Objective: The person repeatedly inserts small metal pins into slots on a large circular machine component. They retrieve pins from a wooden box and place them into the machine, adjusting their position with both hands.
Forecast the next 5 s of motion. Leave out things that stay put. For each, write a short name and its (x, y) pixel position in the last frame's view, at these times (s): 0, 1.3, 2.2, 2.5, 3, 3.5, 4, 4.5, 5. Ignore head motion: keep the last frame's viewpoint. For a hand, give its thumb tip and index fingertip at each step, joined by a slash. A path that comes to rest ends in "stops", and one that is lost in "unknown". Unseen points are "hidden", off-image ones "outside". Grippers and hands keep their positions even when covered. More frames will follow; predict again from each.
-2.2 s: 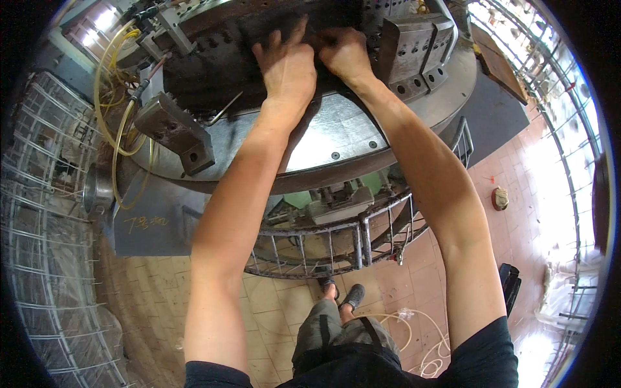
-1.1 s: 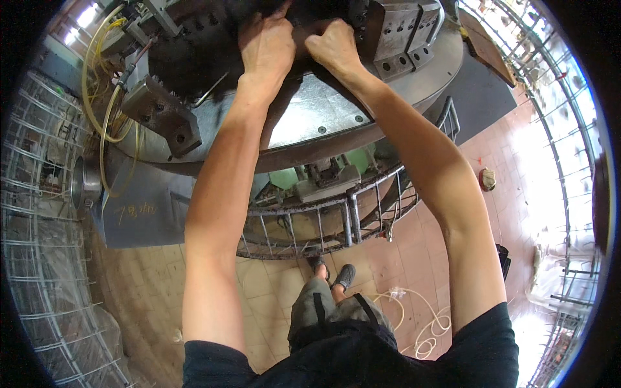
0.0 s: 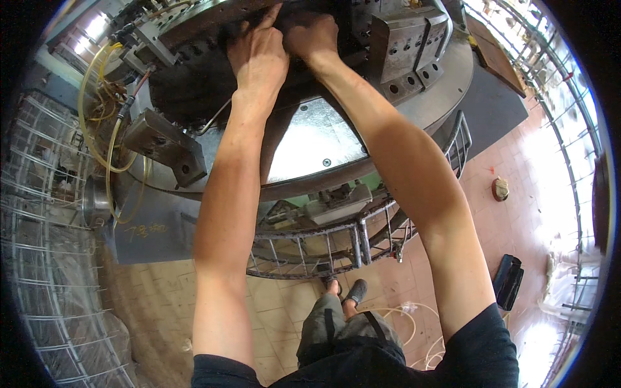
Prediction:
left hand: (274, 40)/(274, 37) (267, 56)/(273, 53) (268, 124)/(271, 121) (269, 123)/(273, 120) outside outside outside outside outside
right hand: (291, 19)/(290, 16) (288, 26)/(289, 23) (301, 11)/(302, 13) (304, 13)/(308, 13) (291, 51)/(290, 52) (331, 127)/(323, 114) (329, 124)/(322, 111) stops

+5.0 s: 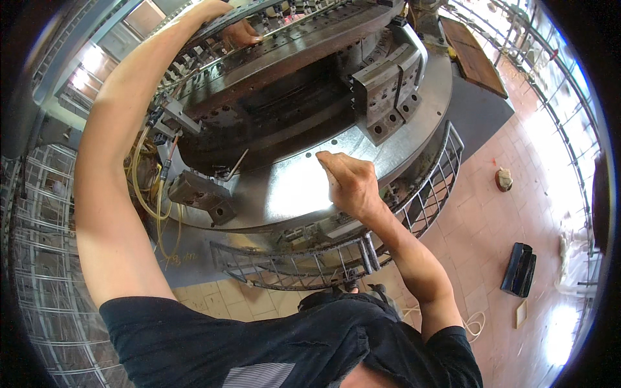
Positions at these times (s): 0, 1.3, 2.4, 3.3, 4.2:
bunch of thin metal pins: hidden (463, 45) (477, 82) (267, 139) (286, 98)
left hand: (245, 49)/(249, 39) (391, 71)/(389, 36) (479, 78)/(473, 73) (268, 137)/(257, 130) (276, 124)/(278, 104)
right hand: (330, 168)/(322, 156) (475, 51)/(473, 45) (490, 97)/(492, 91) (292, 162)/(297, 165) (307, 112)/(304, 108)

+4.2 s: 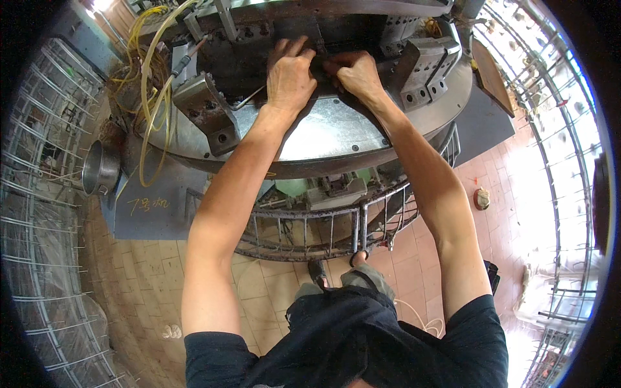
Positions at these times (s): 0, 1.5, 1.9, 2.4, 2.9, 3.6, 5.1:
left hand: (303, 70)/(312, 51) (307, 77)/(312, 56) (307, 76)/(311, 56) (306, 75)/(311, 56) (304, 74)/(310, 57) (302, 74)/(308, 61) (304, 75)/(308, 65)

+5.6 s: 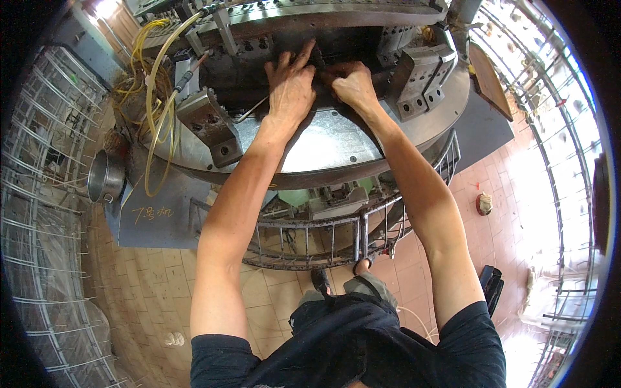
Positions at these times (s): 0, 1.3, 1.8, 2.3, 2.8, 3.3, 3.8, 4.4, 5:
left hand: (303, 85)/(306, 77) (284, 77)/(304, 51) (287, 79)/(311, 52) (286, 75)/(312, 45) (287, 49)/(287, 43) (285, 48)/(285, 42) (286, 76)/(295, 69) (298, 129)/(300, 121) (302, 126)/(303, 118)
right hand: (334, 79)/(324, 73) (318, 87)/(324, 85) (319, 91)/(324, 89) (319, 90)/(325, 88) (317, 76)/(323, 73) (308, 50)/(316, 49) (307, 52)/(323, 53) (314, 50)/(313, 54) (313, 48)/(314, 45)

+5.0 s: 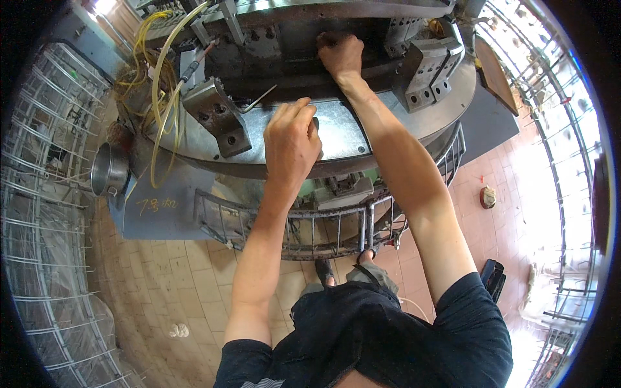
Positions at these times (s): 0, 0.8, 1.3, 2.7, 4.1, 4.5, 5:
left hand: (309, 116)/(311, 108) (309, 118)/(312, 108) (309, 120)/(311, 109) (309, 118)/(313, 109) (313, 54)/(315, 59) (315, 53)/(317, 53) (308, 95)/(300, 86)
right hand: (320, 38)/(320, 36) (318, 37)/(321, 38) (316, 45)/(322, 47) (312, 42)/(320, 44) (333, 82)/(337, 80) (332, 82)/(338, 80) (321, 50)/(324, 49)

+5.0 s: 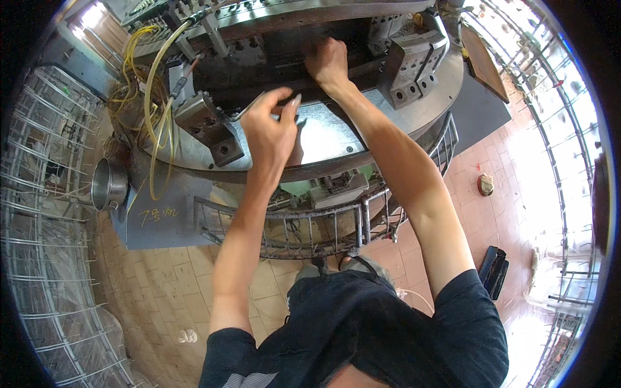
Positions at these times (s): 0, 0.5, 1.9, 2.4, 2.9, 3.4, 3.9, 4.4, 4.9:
single thin metal pin: (290, 103) (288, 118) (299, 124) (299, 123) (297, 123) hidden hidden hidden hidden
left hand: (294, 99)/(287, 91) (291, 119)/(286, 111) (295, 122)/(291, 117) (295, 121)/(292, 118) (294, 122)/(290, 118) (268, 125)/(266, 115) (424, 94)/(423, 83) (406, 90)/(399, 84) (403, 90)/(397, 88)
right hand: (306, 53)/(309, 51) (300, 45)/(297, 46) outside outside outside (338, 3)/outside (486, 46)/(484, 43) (460, 31)/(460, 30) (463, 34)/(463, 33)

